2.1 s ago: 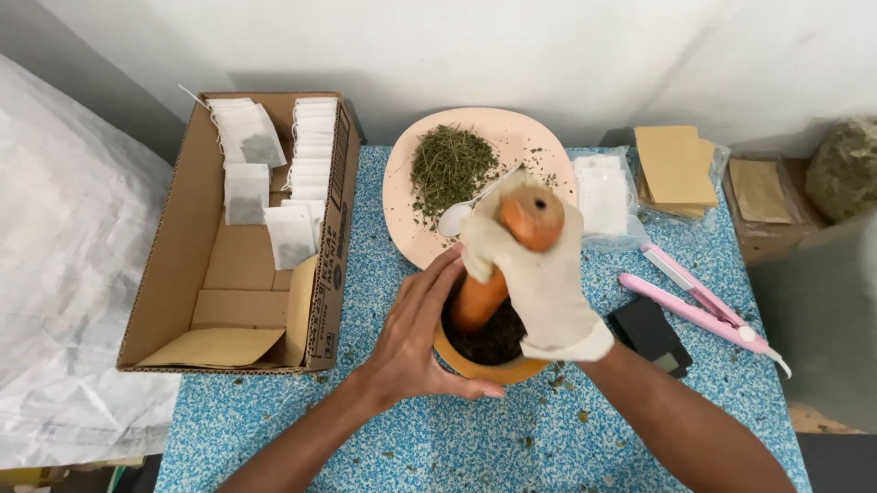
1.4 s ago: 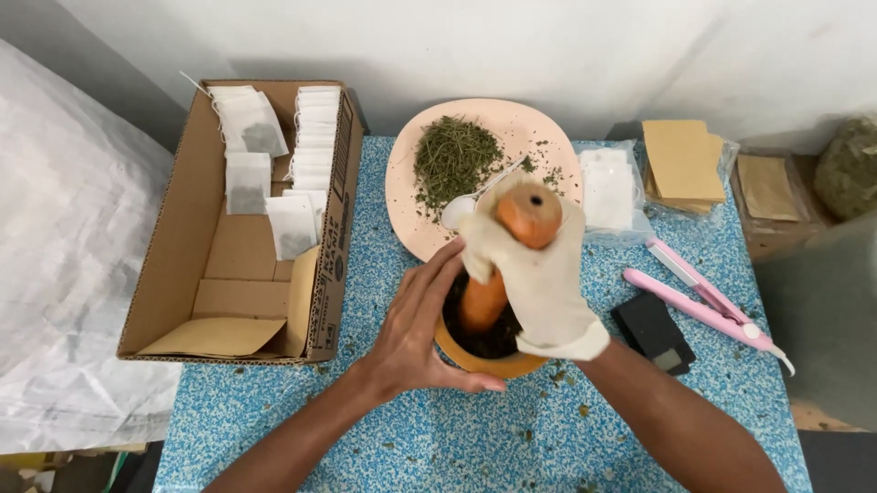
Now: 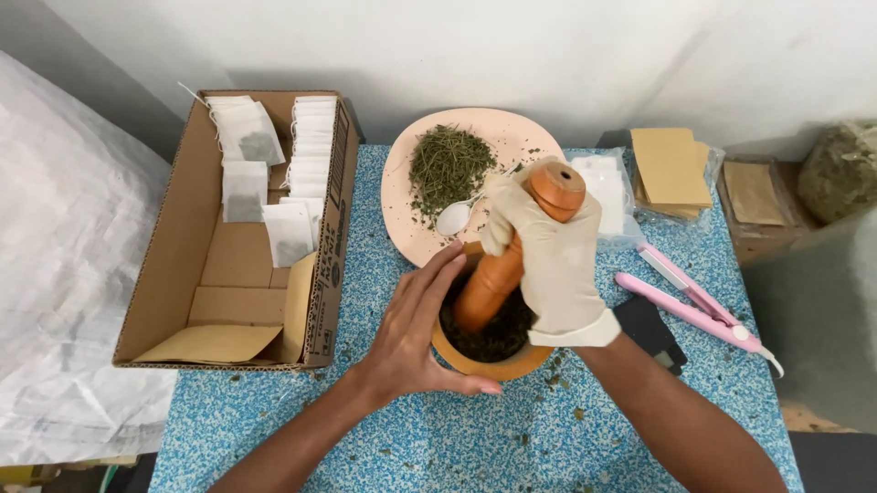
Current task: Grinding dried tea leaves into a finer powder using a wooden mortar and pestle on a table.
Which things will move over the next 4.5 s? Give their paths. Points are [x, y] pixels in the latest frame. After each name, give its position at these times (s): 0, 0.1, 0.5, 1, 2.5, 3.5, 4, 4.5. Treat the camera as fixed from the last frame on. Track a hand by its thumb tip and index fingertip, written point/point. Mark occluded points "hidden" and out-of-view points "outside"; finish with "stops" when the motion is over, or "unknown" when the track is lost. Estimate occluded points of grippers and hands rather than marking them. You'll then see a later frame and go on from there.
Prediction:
wooden pestle: [510, 255] [520, 269] [508, 248] [508, 258] [513, 257] [546, 297] [517, 254] [525, 258]
left hand: [504, 397]/[461, 255] [503, 397]/[461, 257] [504, 397]/[460, 256] [498, 393]/[454, 260] [499, 389]/[453, 256] [511, 416]/[464, 258] [498, 400]/[488, 224] [497, 402]/[473, 218]
right hand: [488, 180]/[499, 190] [480, 203]/[495, 217] [471, 184]/[483, 201] [448, 244]/[472, 240] [476, 212]/[499, 228] [501, 244]/[523, 256] [499, 182]/[523, 217] [477, 219]/[499, 229]

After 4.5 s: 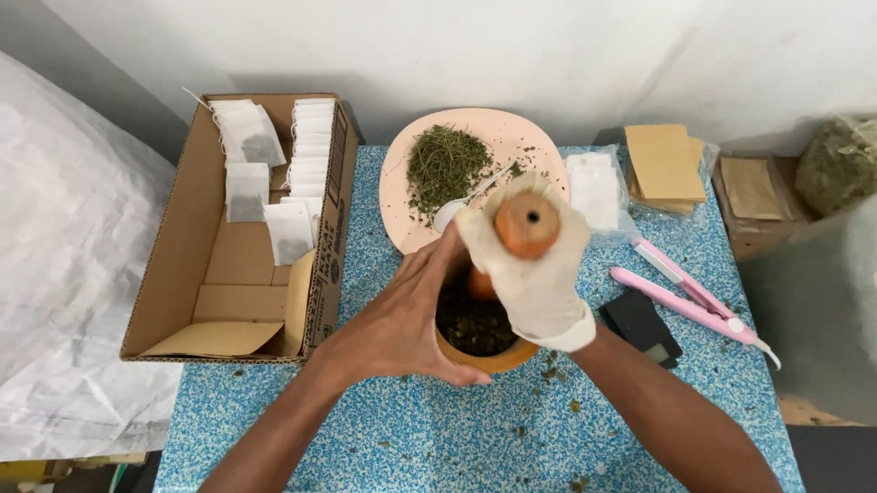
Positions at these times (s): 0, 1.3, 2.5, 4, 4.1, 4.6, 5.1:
wooden pestle: [508, 248] [505, 249] [541, 277] [519, 293] [527, 294] [518, 287] [532, 268]
right hand: [462, 211]/[483, 220] [470, 201]/[489, 219] [505, 246]/[524, 243] [487, 264]/[506, 267] [488, 274]/[504, 273] [493, 247]/[513, 254] [490, 242]/[511, 244]

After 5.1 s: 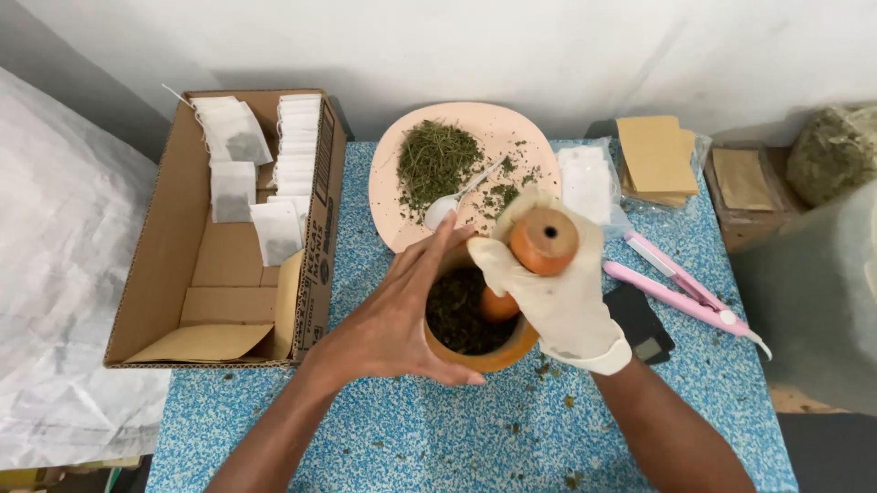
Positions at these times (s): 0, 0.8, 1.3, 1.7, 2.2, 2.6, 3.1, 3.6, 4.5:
wooden pestle: [522, 268] [499, 303] [503, 295] [513, 283] [503, 262] [494, 257] [523, 274] [552, 305] [491, 276]
right hand: [479, 242]/[500, 244] [449, 299]/[467, 290] [452, 285]/[478, 267] [555, 232]/[550, 212] [465, 243]/[488, 232] [454, 242]/[485, 228] [460, 271]/[492, 255] [465, 293]/[501, 278] [433, 284]/[461, 265]

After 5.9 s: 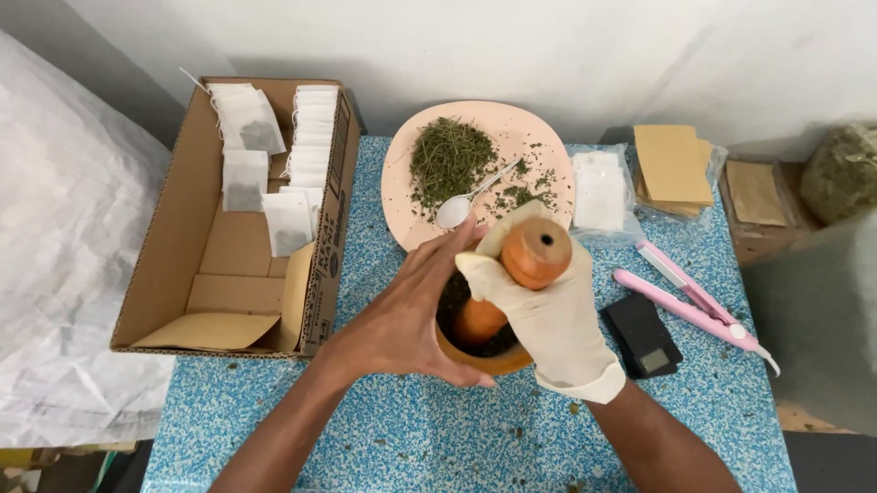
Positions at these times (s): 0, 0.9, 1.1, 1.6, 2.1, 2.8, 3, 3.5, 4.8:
wooden pestle: [511, 283] [527, 257] [532, 256] [548, 274] [530, 304] [513, 293] [490, 291] [523, 263] [574, 275]
left hand: [488, 389]/[468, 215] [492, 388]/[477, 225] [492, 389]/[479, 225] [489, 392]/[475, 220] [486, 393]/[476, 223] [487, 392]/[476, 225] [489, 391]/[477, 224] [487, 393]/[479, 235] [490, 389]/[467, 213]
right hand: [464, 259]/[487, 257] [476, 238]/[506, 225] [480, 233]/[513, 227] [502, 262]/[535, 249] [468, 307]/[496, 290] [446, 289]/[477, 281] [440, 278]/[462, 265] [469, 243]/[494, 234] [509, 264]/[542, 249]

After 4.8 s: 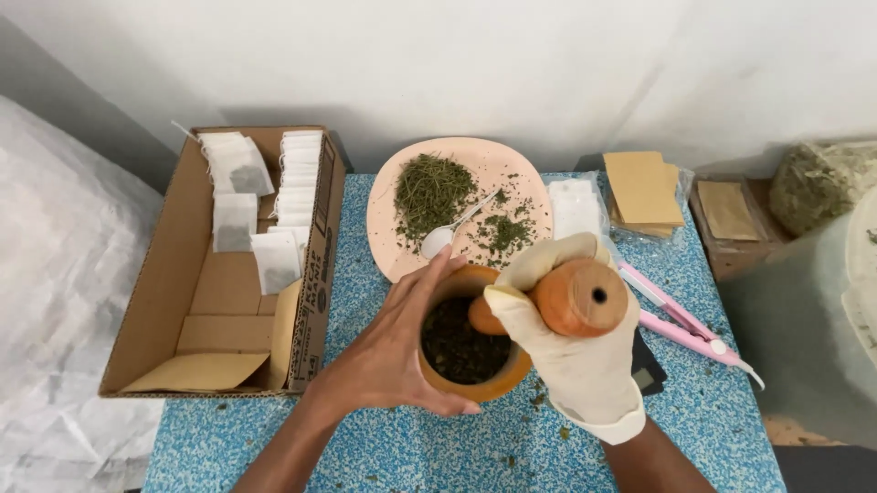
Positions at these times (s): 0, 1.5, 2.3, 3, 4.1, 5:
wooden pestle: [540, 305] [466, 287] [477, 315] [487, 318] [505, 317] [475, 296]
left hand: [473, 419]/[445, 249] [475, 420]/[450, 260] [474, 424]/[453, 251] [476, 421]/[451, 249] [477, 424]/[447, 247] [479, 425]/[456, 274]
right hand: [481, 298]/[508, 283] [439, 237]/[449, 246] [457, 251]/[473, 265] [475, 263]/[489, 275] [472, 270]/[490, 281] [422, 266]/[446, 275]

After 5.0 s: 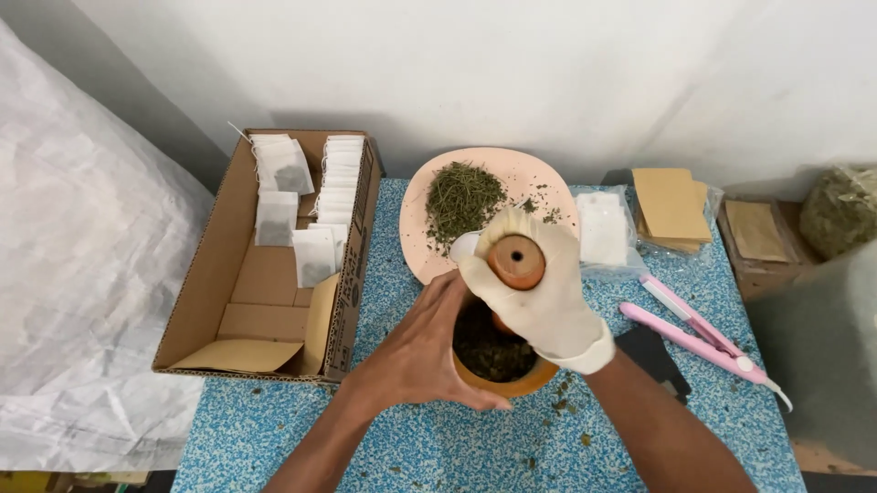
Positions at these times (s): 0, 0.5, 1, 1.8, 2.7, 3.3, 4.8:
wooden pestle: [511, 285] [518, 291] [499, 283] [507, 303] [538, 286] [534, 282] [526, 281]
right hand: [463, 255]/[485, 265] [470, 267]/[499, 273] [473, 227]/[484, 239] [463, 270]/[477, 277] [556, 214]/[566, 224] [516, 218]/[524, 228] [497, 222]/[509, 236]

